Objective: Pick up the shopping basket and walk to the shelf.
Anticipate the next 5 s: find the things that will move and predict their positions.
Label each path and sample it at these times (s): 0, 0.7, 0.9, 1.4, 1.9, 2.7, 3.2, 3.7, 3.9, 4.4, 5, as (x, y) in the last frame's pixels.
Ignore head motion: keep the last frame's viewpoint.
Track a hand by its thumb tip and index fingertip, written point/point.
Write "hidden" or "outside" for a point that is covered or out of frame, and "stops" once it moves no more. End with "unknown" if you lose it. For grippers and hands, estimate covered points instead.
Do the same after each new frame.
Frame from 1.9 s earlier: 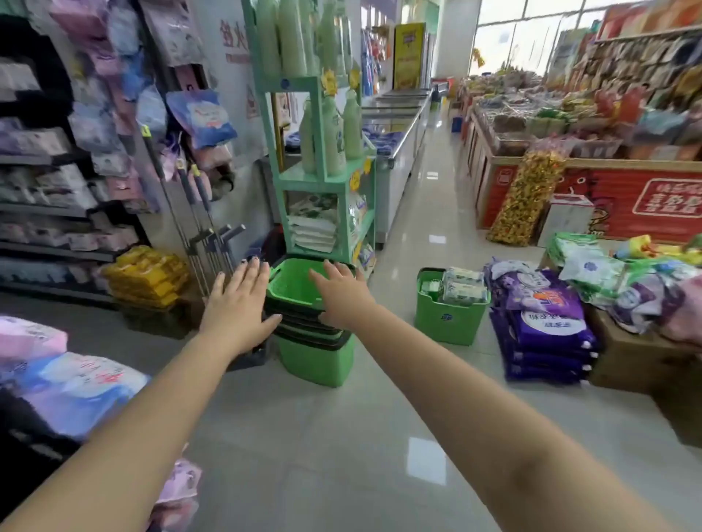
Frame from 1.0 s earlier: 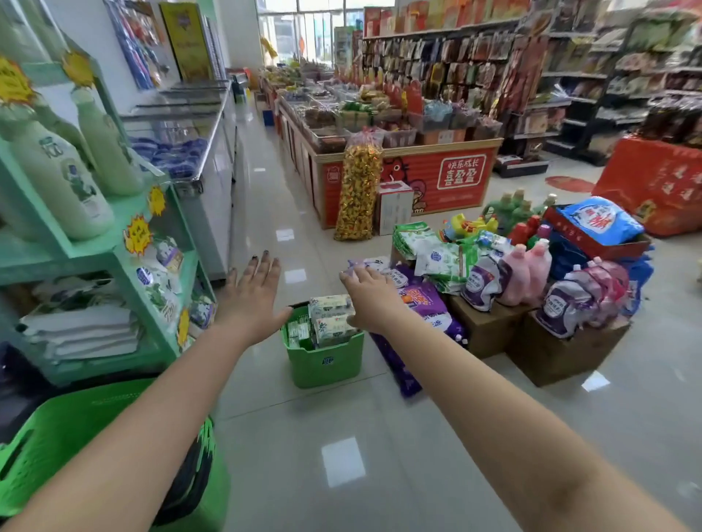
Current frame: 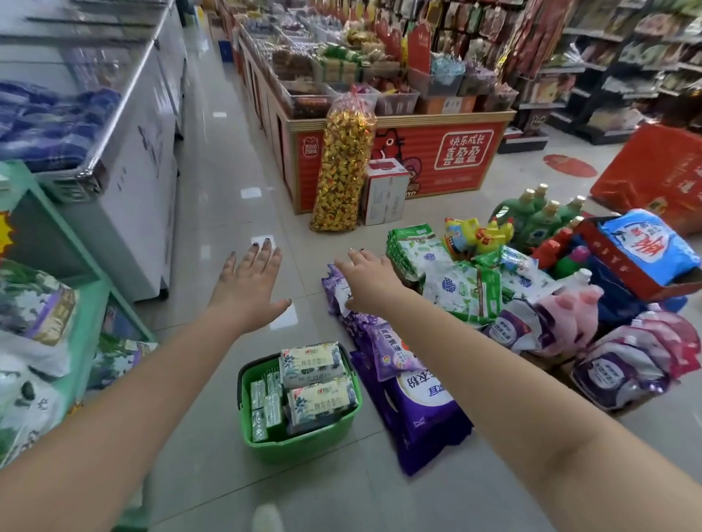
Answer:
green shopping basket with black handle: (299, 408) (299, 408) (299, 408) (299, 408) (299, 408) (299, 408) (299, 408) (300, 400) (305, 394) (320, 389) (390, 496)
left hand: (290, 292)/(276, 242) (288, 258)/(283, 225) (289, 265)/(281, 236) (282, 324)/(273, 304) (265, 359)/(261, 341) (265, 366)/(270, 353) (269, 361)/(267, 354) (276, 375)/(274, 374) (278, 368)/(275, 367) (296, 350)/(293, 347) (391, 442)/(389, 435)
right hand: (348, 301)/(338, 254) (314, 264)/(311, 235) (314, 268)/(308, 243) (318, 318)/(309, 301) (322, 345)/(312, 331) (318, 349)/(312, 345) (314, 348)/(313, 345) (324, 364)/(327, 363) (327, 359)/(330, 358) (349, 373)/(353, 373) outside

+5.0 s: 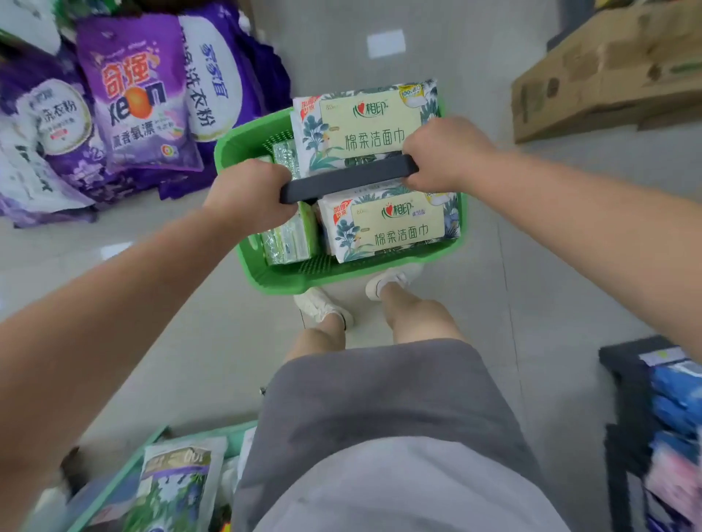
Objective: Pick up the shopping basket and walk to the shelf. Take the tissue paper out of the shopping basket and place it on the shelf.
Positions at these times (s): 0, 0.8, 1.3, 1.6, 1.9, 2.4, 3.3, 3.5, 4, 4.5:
green shopping basket with black handle: (340, 197) (637, 180) outside outside outside outside outside outside outside outside
left hand: (288, 199)/(279, 200) (662, 115)/(662, 112) outside outside outside outside outside outside outside outside
right hand: (406, 174)/(425, 172) outside outside outside outside outside outside outside outside outside

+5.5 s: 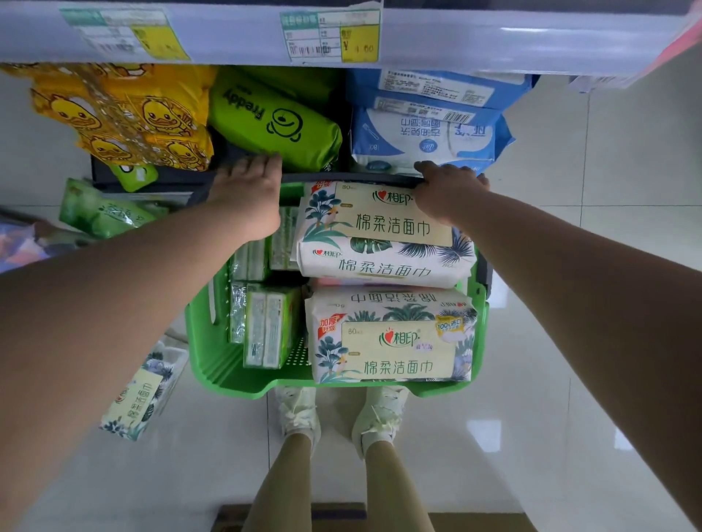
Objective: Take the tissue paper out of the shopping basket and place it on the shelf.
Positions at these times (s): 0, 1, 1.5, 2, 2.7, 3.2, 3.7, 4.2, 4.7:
cream leaf-print tissue pack: (384, 230) (395, 254) (391, 235) (382, 238) (375, 227) (377, 210) outside hidden hidden
left hand: (268, 207)/(272, 145) (348, 289)/(310, 230) (344, 232)/(341, 255) (341, 243)/(344, 268) (324, 248)/(305, 256) (273, 320)/(219, 219) unknown
right hand: (427, 187)/(420, 164) (425, 166)/(438, 168) (452, 241)/(451, 263) (442, 251)/(441, 259) (440, 262)/(443, 267) (595, 320)/(599, 273) unknown

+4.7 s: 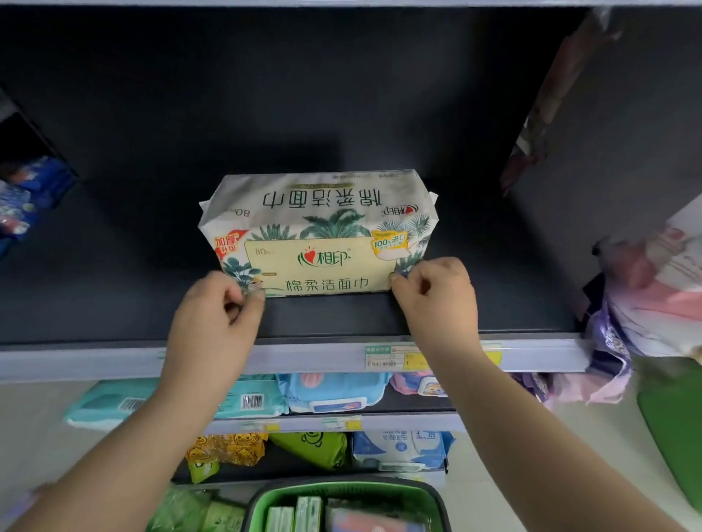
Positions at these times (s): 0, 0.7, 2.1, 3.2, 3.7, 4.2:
cream leaf-print tissue pack: (319, 234) (324, 171) (329, 176) stops
left hand: (260, 290)/(244, 298) (309, 243)/(289, 205) outside outside unknown
right hand: (399, 275)/(416, 299) (378, 243)/(377, 194) outside outside unknown

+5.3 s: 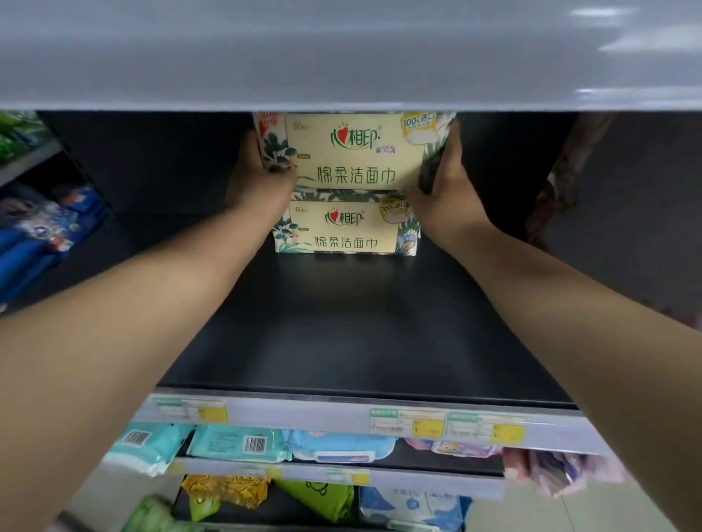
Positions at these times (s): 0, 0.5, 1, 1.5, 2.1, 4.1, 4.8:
cream leaf-print tissue pack with price sticker: (353, 150) (340, 142) (335, 150) stops
pink and blue cotton towel pack: outside outside outside outside outside (402, 391) (518, 285)
left hand: (293, 171)/(283, 136) (275, 168)/(259, 142) (388, 373)/(374, 295) outside outside (355, 434)/(300, 397) (451, 291)/(435, 267)
right hand: (407, 192)/(442, 118) (405, 194)/(437, 115) (390, 329)/(413, 254) outside outside outside/(508, 426) (555, 323)/(609, 298)

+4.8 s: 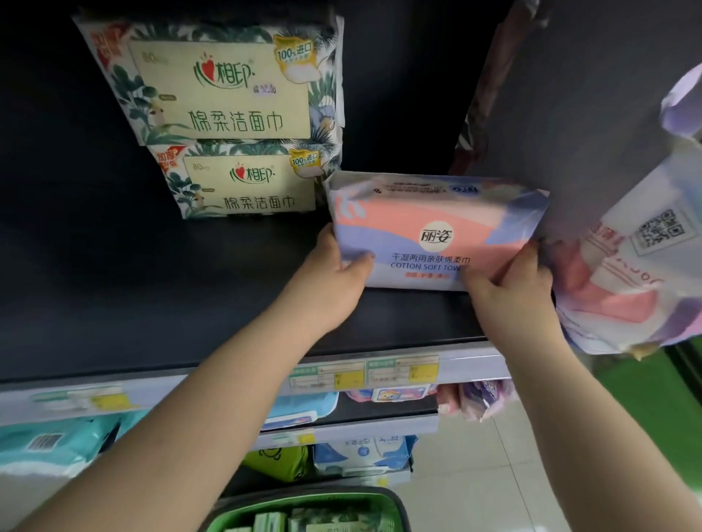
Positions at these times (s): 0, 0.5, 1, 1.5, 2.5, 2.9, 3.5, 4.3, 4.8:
pink and blue cotton towel pack: (434, 233) (436, 191) (420, 167) (417, 161) hidden hidden hidden hidden hidden
left hand: (366, 243)/(353, 220) (372, 203)/(352, 204) (342, 194)/(339, 203) (372, 215)/(369, 178) outside/(373, 508) outside outside outside outside
right hand: (466, 265)/(514, 238) (453, 214)/(518, 212) (410, 225)/(438, 184) (406, 220)/(431, 180) outside/(381, 479) outside/(370, 524) outside outside outside

